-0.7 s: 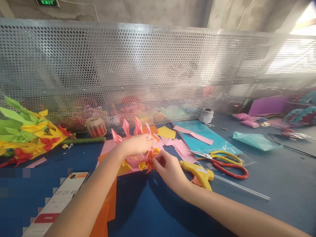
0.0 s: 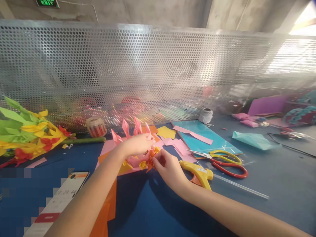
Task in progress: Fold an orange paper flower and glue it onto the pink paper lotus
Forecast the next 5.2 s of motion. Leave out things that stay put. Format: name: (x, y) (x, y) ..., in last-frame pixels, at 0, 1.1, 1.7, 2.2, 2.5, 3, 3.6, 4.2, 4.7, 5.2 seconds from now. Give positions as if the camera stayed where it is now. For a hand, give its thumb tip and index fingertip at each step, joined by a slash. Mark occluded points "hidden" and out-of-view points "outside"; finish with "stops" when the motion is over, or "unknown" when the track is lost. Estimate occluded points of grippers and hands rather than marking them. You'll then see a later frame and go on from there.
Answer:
pink paper lotus: (134, 146) hidden (135, 146) (135, 146) (135, 146) (135, 145) (131, 139) stops
small orange paper flower: (151, 159) (150, 159) (151, 158) (151, 158) (150, 159) (149, 160) (141, 152) (145, 154) (141, 155) (141, 155)
right hand: (152, 157)/(153, 159) (151, 158)/(152, 159) (151, 157)/(153, 159) (151, 157)/(153, 160) (151, 159)/(152, 161) (151, 158)/(152, 160) (148, 161)/(149, 162) (145, 164)/(146, 164) (145, 167)/(146, 163) (145, 171)/(146, 170)

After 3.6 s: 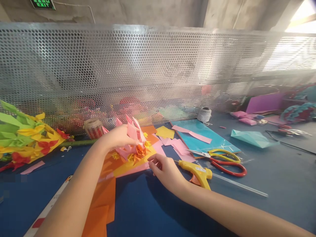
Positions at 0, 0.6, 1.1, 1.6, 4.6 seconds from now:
small orange paper flower: (140, 153) (144, 155) (139, 157) (139, 156) (145, 143)
orange paper square: (95, 223) (95, 223) (95, 223) (95, 223) (156, 215)
left hand: (140, 141)/(138, 139) (147, 143)/(145, 143) (145, 144)/(142, 143) (124, 144)/(128, 130) (150, 225)/(144, 193)
right hand: (147, 162)/(148, 163) (144, 165)/(145, 165) (144, 168)/(145, 164) (144, 172)/(145, 171) (169, 202)/(161, 194)

